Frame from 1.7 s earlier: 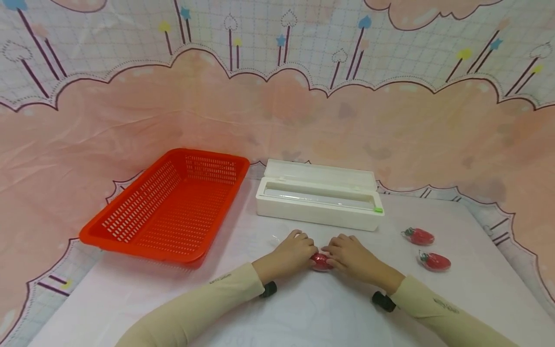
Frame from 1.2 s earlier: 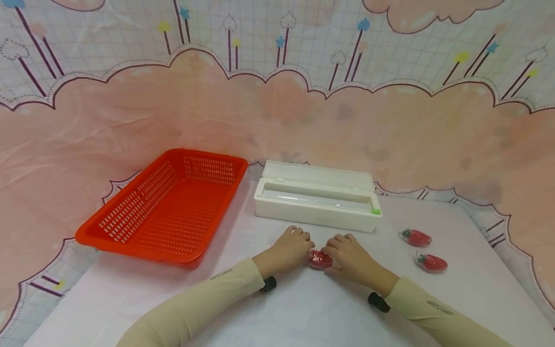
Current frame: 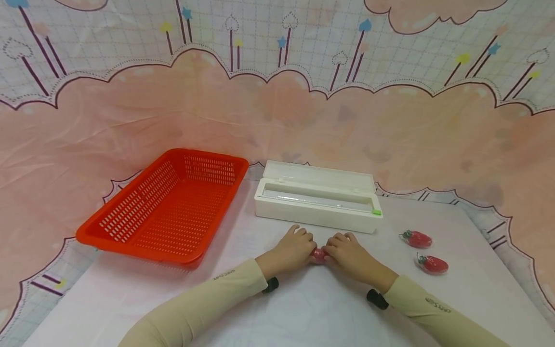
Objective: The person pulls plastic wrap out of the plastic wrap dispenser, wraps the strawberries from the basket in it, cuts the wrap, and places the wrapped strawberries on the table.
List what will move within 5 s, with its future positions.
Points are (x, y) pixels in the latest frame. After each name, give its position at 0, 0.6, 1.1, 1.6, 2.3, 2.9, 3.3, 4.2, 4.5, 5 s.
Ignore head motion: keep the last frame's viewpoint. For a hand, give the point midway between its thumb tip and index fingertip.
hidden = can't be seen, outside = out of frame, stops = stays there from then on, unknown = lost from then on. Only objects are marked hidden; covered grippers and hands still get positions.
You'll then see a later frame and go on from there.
left hand: (309, 254) (306, 255) (305, 252) (305, 254) (306, 251) (304, 250) (305, 254) (287, 247) (290, 250) (304, 252)

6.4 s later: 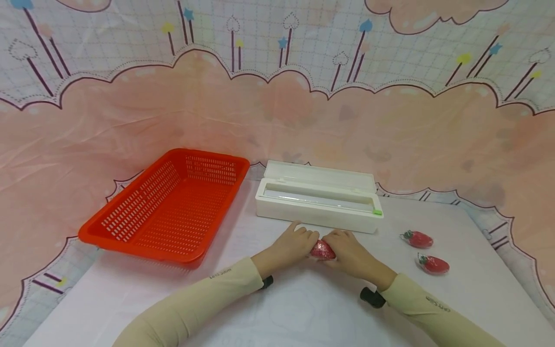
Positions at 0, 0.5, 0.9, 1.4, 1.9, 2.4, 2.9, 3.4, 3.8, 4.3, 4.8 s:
red strawberry: (322, 250) (321, 247) (322, 245) (321, 246) (321, 243) (335, 245) (380, 239) (398, 246) (395, 244) (395, 240) (394, 245)
clear plastic wrap sheet: (322, 250) (321, 248) (322, 246) (321, 246) (321, 243) (335, 245) (380, 239) (398, 246) (395, 244) (395, 240) (394, 245)
left hand: (309, 246) (305, 244) (307, 248) (305, 247) (307, 241) (317, 239) (362, 240) (384, 256) (383, 254) (381, 253) (379, 265)
right hand: (313, 255) (320, 250) (327, 245) (326, 243) (322, 242) (336, 247) (377, 243) (394, 248) stops

